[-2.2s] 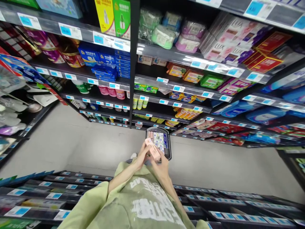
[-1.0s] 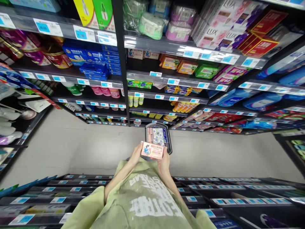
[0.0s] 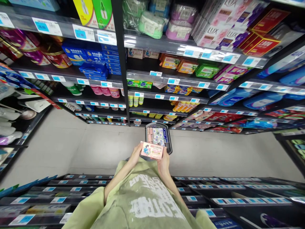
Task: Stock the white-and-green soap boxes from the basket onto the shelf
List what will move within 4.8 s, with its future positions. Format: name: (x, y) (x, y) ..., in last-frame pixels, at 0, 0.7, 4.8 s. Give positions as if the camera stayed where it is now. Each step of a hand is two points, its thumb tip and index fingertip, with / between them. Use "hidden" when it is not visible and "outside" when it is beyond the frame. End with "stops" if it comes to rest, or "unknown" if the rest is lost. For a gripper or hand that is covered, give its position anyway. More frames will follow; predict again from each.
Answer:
pink soap box with cartoon print: (152, 151) (150, 149) (140, 147)
left hand: (143, 142)/(148, 145) (148, 151)/(145, 144) (138, 158)/(132, 140)
right hand: (165, 146)/(156, 146) (149, 152)/(154, 146) (164, 132)/(159, 138)

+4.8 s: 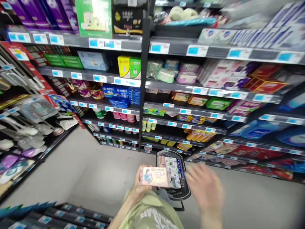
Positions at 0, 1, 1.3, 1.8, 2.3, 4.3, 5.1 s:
pink soap box with cartoon print: (154, 177) (152, 170) (153, 168) (154, 172) (157, 171) (188, 160) (193, 163)
left hand: (151, 190)/(146, 167) (145, 177)/(144, 162) (145, 176)/(143, 159) (138, 172)/(142, 164) (147, 181)/(146, 161) (183, 166)/(177, 150) (188, 171)/(191, 155)
right hand: (181, 162)/(175, 169) (155, 182)/(159, 161) (158, 179)/(163, 162) (161, 177)/(164, 162) (163, 173)/(167, 162) unknown

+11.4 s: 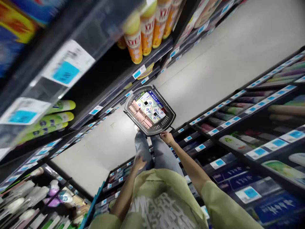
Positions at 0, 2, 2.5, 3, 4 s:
pink soap box with cartoon print: (147, 123) hidden (179, 189) outside outside

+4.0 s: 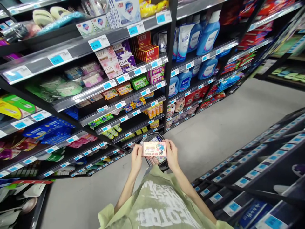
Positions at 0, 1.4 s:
left hand: (142, 146)/(143, 151) (151, 149)/(150, 144)
right hand: (166, 140)/(162, 142) (173, 141)/(172, 150)

